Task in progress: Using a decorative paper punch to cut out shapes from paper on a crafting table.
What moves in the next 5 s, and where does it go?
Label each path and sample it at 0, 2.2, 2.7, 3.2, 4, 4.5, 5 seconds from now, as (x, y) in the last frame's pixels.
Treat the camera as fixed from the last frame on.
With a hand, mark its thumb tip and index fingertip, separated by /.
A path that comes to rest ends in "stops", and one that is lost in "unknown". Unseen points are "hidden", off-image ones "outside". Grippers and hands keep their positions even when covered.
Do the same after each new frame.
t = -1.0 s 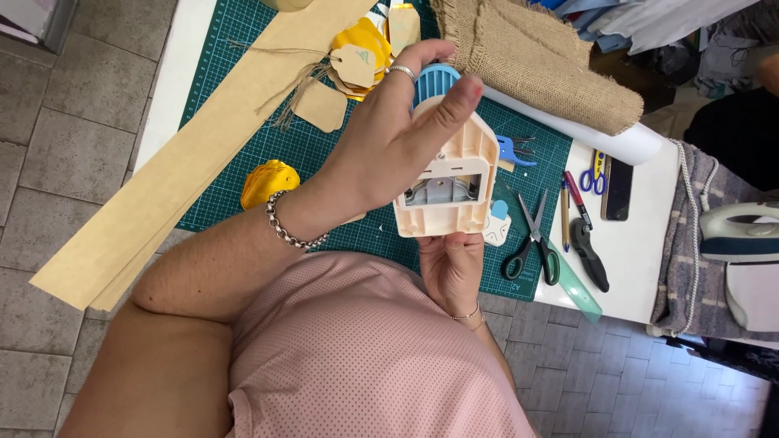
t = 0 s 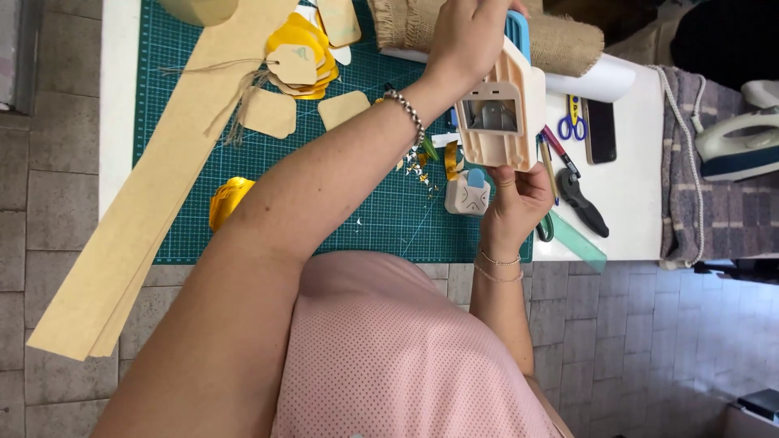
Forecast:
cream and blue tag punch: (499, 100) hidden (383, 86) (427, 110) (439, 128) (443, 135) (444, 136)
kraft paper tag: (343, 109) (349, 114) (406, 153) (432, 116) (464, 126) (470, 133) (472, 133)
right hand: (505, 166)/(508, 167) (370, 143)/(360, 120) (455, 139)/(403, 112) (478, 171)/(470, 127) (467, 195)/(478, 138) (470, 201)/(479, 143) (471, 199)/(476, 148)

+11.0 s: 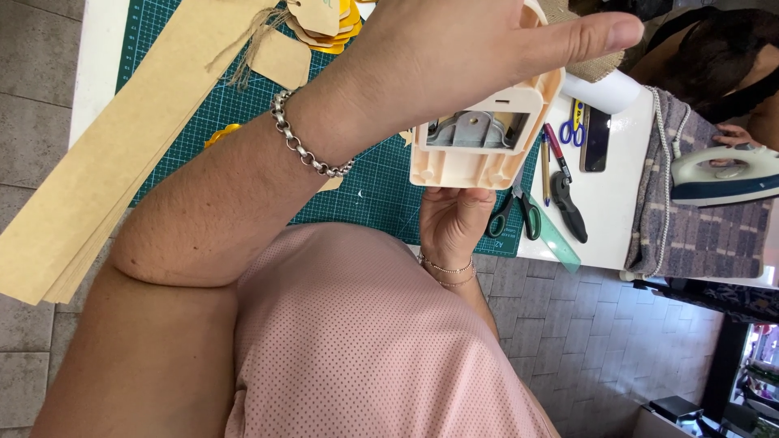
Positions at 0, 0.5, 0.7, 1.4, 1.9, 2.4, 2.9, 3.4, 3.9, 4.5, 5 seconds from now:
left hand: (624, 40)/(473, 55) (627, 46)/(477, 55) (627, 49)/(474, 65) (632, 48)/(473, 61) (627, 48)/(471, 66) (629, 45)/(477, 67) (630, 47)/(477, 67) (632, 39)/(482, 72) (627, 39)/(526, 43) (631, 35)/(508, 65) (625, 35)/(550, 44)

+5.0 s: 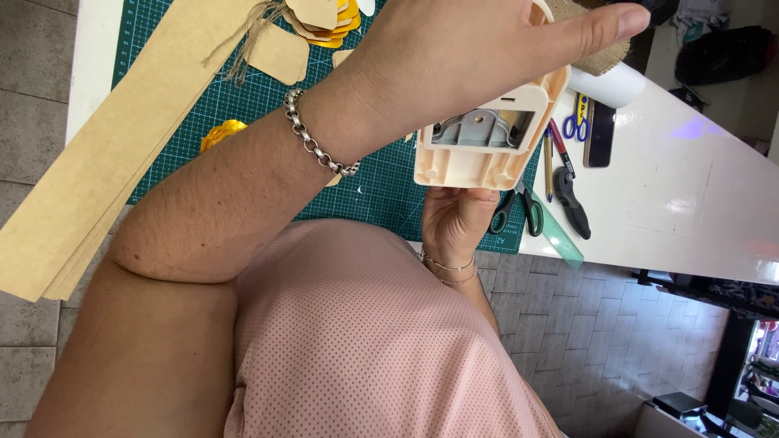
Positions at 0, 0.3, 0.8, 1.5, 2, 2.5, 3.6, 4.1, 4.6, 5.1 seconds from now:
cream and blue tag punch: (483, 114) (481, 116) (482, 114) (506, 107) (500, 110) (151, 80) (344, 41) (436, 76) (454, 81) (462, 83)
kraft paper tag: (506, 117) (504, 119) (504, 119) hidden hidden (316, 151) (320, 176) stops
kraft paper tag: (341, 57) (341, 57) (341, 57) (341, 57) (341, 57) (341, 57) (392, 138) (452, 91) (473, 94) (481, 97)
left hand: (631, 27)/(553, 36) (627, 32)/(526, 47) (628, 29)/(487, 72) unknown
right hand: (477, 184)/(498, 141) (478, 188)/(497, 142) (471, 183)/(497, 141) (508, 169)/(507, 169) (501, 167)/(508, 176) (310, 184)/(316, 179) (419, 126)/(408, 126) (455, 164)/(460, 118) (463, 168)/(480, 121) (461, 169)/(484, 126)

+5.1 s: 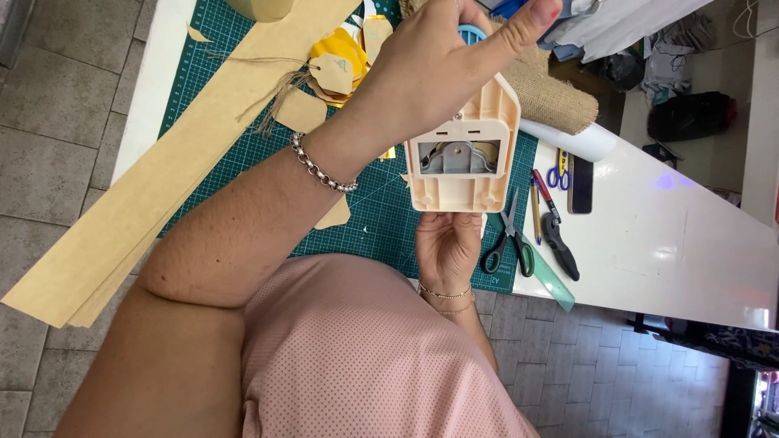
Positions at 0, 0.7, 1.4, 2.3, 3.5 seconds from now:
cream and blue tag punch: (463, 137) (461, 140) (466, 144) (454, 158) (457, 161)
kraft paper tag: (477, 148) (475, 151) (479, 155) (447, 177) (446, 178)
left hand: (541, 21)/(484, 38) (540, 36)/(476, 42) (536, 68)/(536, 9) (505, 112)/(491, 79) (513, 120)/(494, 82)
right hand: (461, 209)/(480, 173) (471, 213)/(480, 172) (474, 213)/(481, 176) (439, 240)/(436, 206) (438, 237)/(435, 205)

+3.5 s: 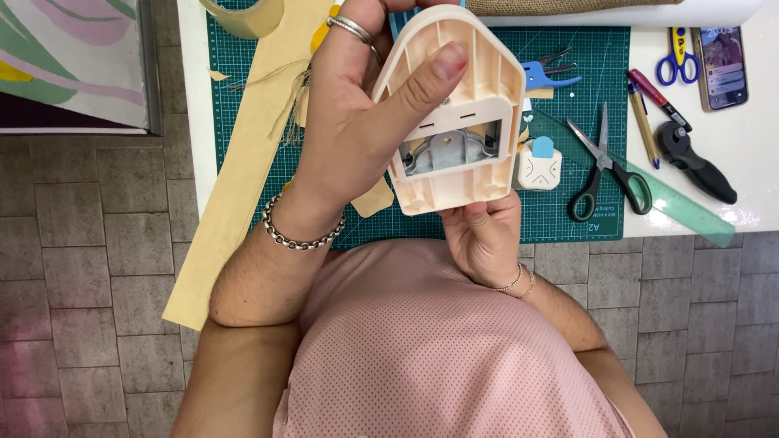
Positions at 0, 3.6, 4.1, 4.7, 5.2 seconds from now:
cream and blue tag punch: (453, 116) hidden hidden (307, 96) (357, 93)
kraft paper tag: (472, 130) (365, 178) (369, 188) stops
kraft paper tag: hidden (394, 101) (386, 100) (392, 98) (409, 93)
right hand: (475, 201)/(469, 164) (361, 207)/(371, 205) (390, 124)/(393, 108) (407, 118)/(403, 117) (426, 169)/(432, 127)

